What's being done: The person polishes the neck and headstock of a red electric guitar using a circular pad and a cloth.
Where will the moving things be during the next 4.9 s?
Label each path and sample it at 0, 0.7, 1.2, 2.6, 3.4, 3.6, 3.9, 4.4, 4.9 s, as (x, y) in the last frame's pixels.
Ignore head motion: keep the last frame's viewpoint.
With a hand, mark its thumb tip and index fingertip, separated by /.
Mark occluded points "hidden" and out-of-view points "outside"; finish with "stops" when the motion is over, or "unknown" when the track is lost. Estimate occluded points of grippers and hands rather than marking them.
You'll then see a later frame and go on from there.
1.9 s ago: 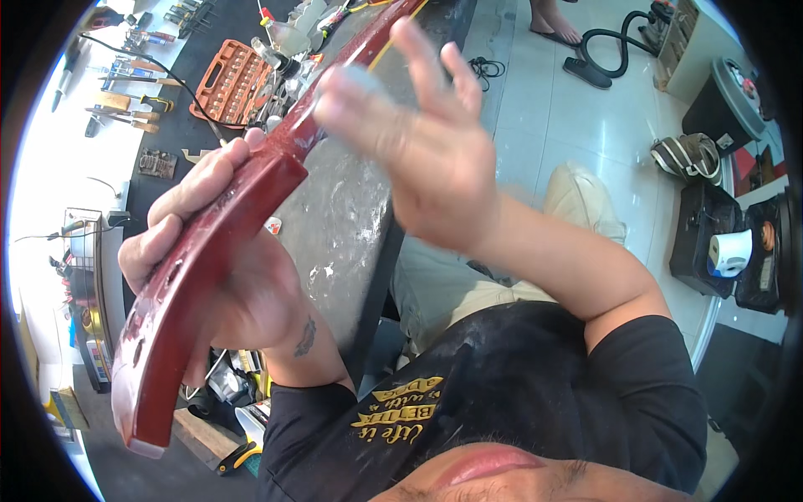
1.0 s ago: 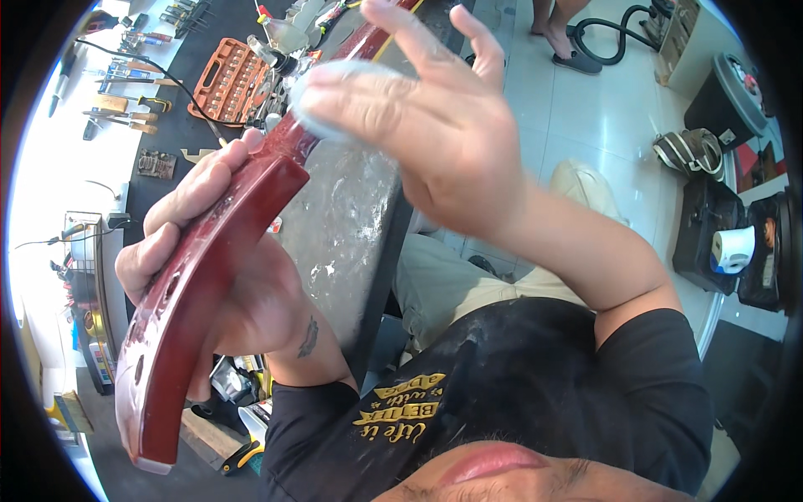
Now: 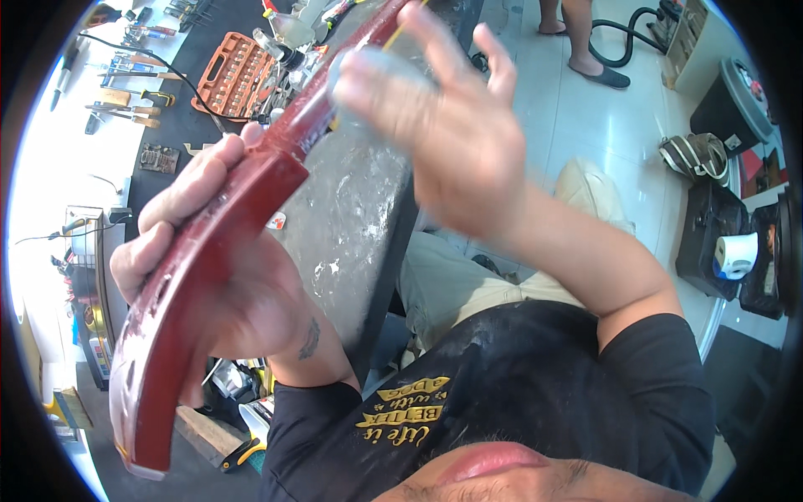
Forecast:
red electric guitar: (257, 188) (255, 193) (249, 186) (242, 183) (257, 184) (248, 183) (244, 181) (230, 189) (221, 188)
round blue-gray polishing pad: (370, 82) (363, 108) (366, 95) (377, 54) (340, 74) (331, 79) (325, 75) (328, 106) (336, 80)
left hand: (172, 401)/(161, 203) (175, 400)/(152, 225) (172, 400)/(148, 227) (162, 389)/(145, 220) (177, 401)/(159, 221) (173, 399)/(154, 217) (157, 387)/(153, 221) (154, 388)/(132, 218) (143, 389)/(137, 192)
right hand: (389, 113)/(347, 77) (404, 143)/(330, 123) (418, 122)/(342, 107) (418, 97)/(351, 68) (401, 103)/(319, 94) (393, 96)/(314, 96) (357, 120)/(311, 105) (336, 163)/(290, 145) (357, 120)/(300, 94)

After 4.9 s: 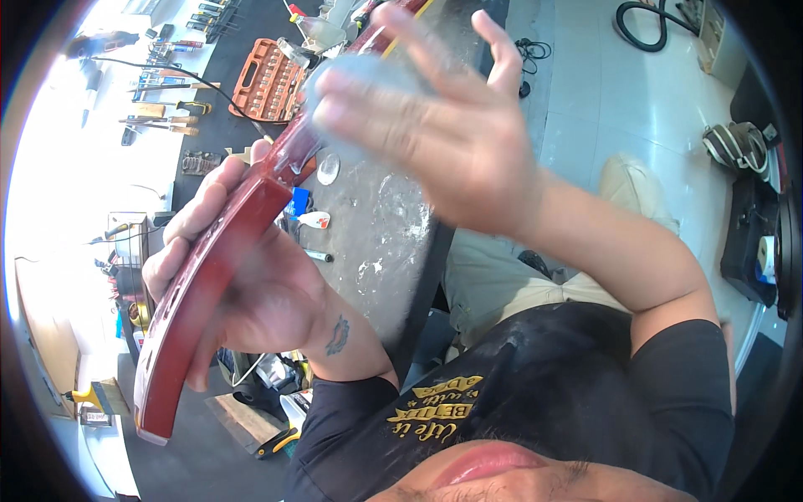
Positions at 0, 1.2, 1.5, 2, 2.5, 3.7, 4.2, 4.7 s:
round blue-gray polishing pad: (355, 98) (369, 90) (354, 132) (374, 98) (396, 61) (355, 125) (345, 105) (388, 188)
left hand: (182, 388)/(171, 221) (191, 391)/(165, 230) (197, 397)/(170, 237) (191, 388)/(170, 230) (185, 382)/(174, 230) (191, 389)/(174, 241) (188, 388)/(174, 228) (204, 381)/(170, 230)
right hand: (381, 136)/(320, 116) (420, 132)/(343, 109) (394, 166)/(335, 137) (425, 148)/(338, 142) (440, 84)/(371, 64) (419, 152)/(331, 148) (392, 124)/(322, 102) (405, 215)/(397, 197)

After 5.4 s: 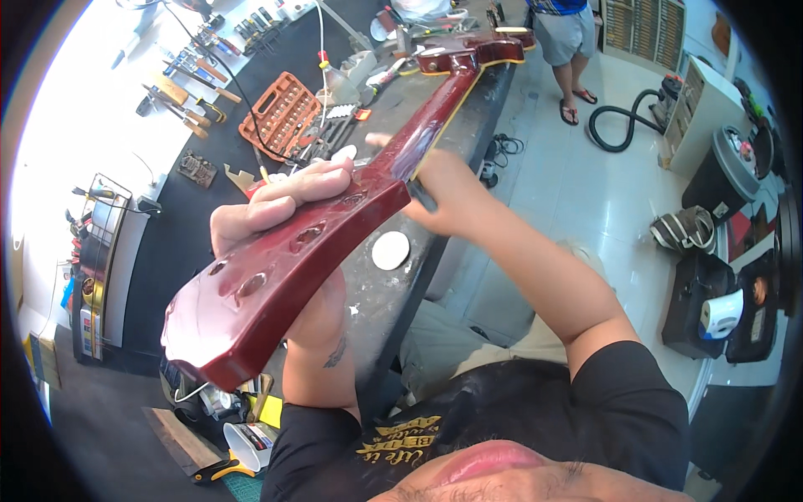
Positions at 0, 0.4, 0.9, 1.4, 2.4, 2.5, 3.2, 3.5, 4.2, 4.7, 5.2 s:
red electric guitar: (355, 207) (369, 203) (374, 202) (376, 201) (341, 193) (340, 193) (362, 189) (346, 172) (332, 168) stops
round blue-gray polishing pad: (390, 250) (390, 250) (390, 250) (390, 250) (390, 250) (390, 250) (512, 139) (479, 161) (461, 171) (434, 198) (450, 175)
clear spray bottle with green label and black trigger: (423, 195) (533, 249) (562, 251) (554, 265) (337, 245) (339, 234) stops
left hand: (269, 346)/(282, 197) (263, 341)/(286, 197) (275, 344)/(289, 190) (272, 364)/(290, 195) (228, 281)/(260, 155) (232, 277)/(259, 149) (227, 310)/(287, 172) (242, 278)/(279, 140) (191, 305)/(268, 140) (191, 313)/(271, 147) (204, 294)/(285, 153)
right hand: (394, 199)/(386, 157) (507, 245)/(474, 203) (545, 250)/(527, 232) (531, 277)/(495, 246) (299, 218)/(311, 190) (317, 222)/(330, 194) (516, 143)/(508, 138) (449, 181)/(461, 134) (461, 129)/(442, 106) (445, 168)/(415, 142) (446, 164)/(427, 130)

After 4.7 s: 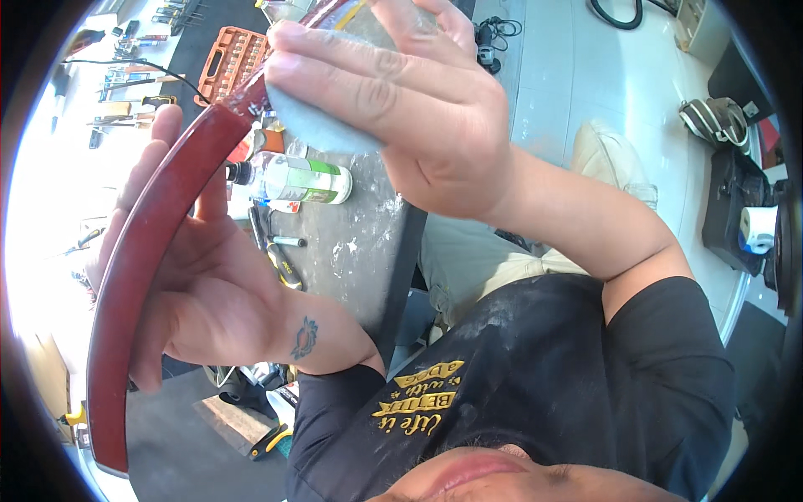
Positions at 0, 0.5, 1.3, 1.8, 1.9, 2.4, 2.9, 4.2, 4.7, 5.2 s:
red electric guitar: (203, 147) (200, 142) (193, 143) (185, 148) (192, 158) (192, 158) (195, 152) (212, 144) (201, 149) (215, 149)
round blue-gray polishing pad: (320, 119) (341, 73) (320, 86) (368, 39) (342, 88) (340, 89) (361, 53) (303, 112) (341, 60) (359, 36)
left hand: (123, 371)/(121, 164) (122, 352)/(132, 162) (112, 350)/(122, 162) (109, 347)/(125, 158) (115, 354)/(126, 163) (122, 359)/(121, 169) (127, 384)/(133, 162) (133, 387)/(131, 159) (133, 389)/(128, 165) (143, 387)/(120, 181)
right hand: (372, 61)/(299, 48) (374, 56)/(311, 24) (346, 64)/(286, 34) (367, 44)/(298, 7) (371, 57)/(310, 22) (387, 59)/(302, 34) (367, 60)/(301, 31) (335, 90)/(245, 57) (369, 61)/(298, 22) (384, 83)/(311, 36)

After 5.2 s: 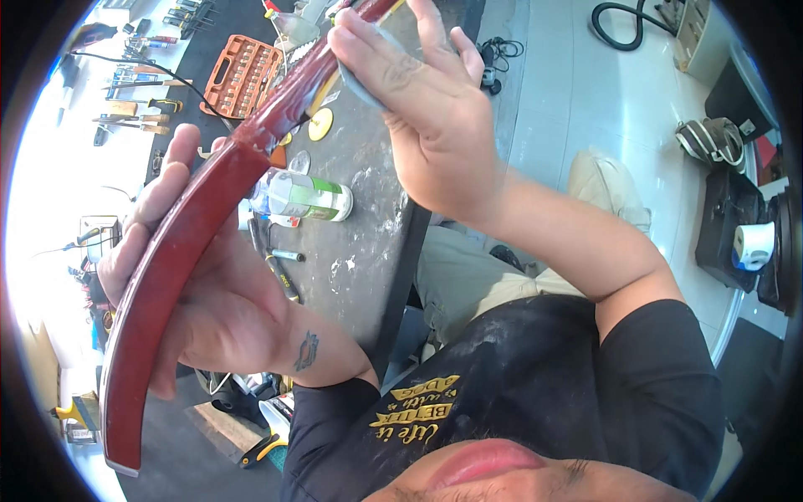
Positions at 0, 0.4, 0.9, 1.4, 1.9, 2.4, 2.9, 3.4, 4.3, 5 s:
red electric guitar: (223, 179) (202, 180) (191, 267) (180, 190) (160, 234) (135, 157) (195, 240) (216, 214) (232, 196) (222, 199)
round blue-gray polishing pad: (364, 85) (409, 178) hidden hidden hidden hidden (476, 79) (395, 40) (333, 120) (322, 89)
left hand: (150, 401)/(131, 204) (145, 389)/(130, 191) (184, 249)/(147, 192) (268, 195)/(185, 195) (224, 227)/(180, 200) (216, 210)/(186, 193) (190, 274)/(157, 234) (177, 320)/(164, 215) (175, 375)/(149, 228) (156, 360)/(151, 228)
right hand: (384, 117)/(315, 71) (425, 204)/(388, 194) (345, 87)/(337, 80) (327, 87)/(322, 81) (312, 57)/(315, 55) (409, 83)/(401, 68) (474, 63)/(471, 63) (412, 55)/(381, 22) (372, 109)/(313, 66) (351, 125)/(294, 74)

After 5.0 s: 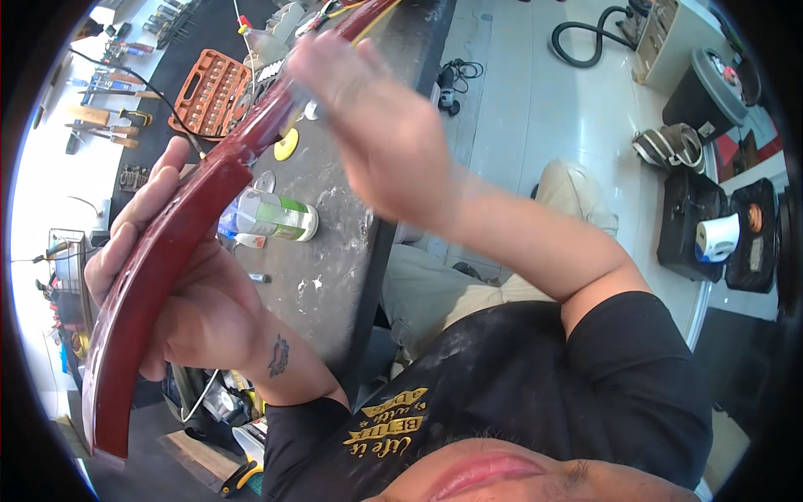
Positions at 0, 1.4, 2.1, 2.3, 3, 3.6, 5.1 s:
red electric guitar: (207, 198) (194, 188) (201, 193) (203, 185) (215, 186) (201, 189) (207, 186)
round blue-gray polishing pad: (307, 98) (304, 121) (315, 113) (333, 75) (318, 88) (304, 102) (295, 136)
left hand: (133, 369)/(132, 223) (116, 370)/(129, 181) (124, 378)/(128, 182) (129, 384)/(124, 188) (139, 391)/(127, 207) (125, 383)/(126, 193) (130, 366)/(121, 202)
right hand: (331, 136)/(284, 79) (330, 146)/(282, 97) (348, 142)/(287, 97) (352, 112)/(300, 62) (322, 157)/(280, 88) (318, 174)/(267, 111) (363, 137)/(290, 94)

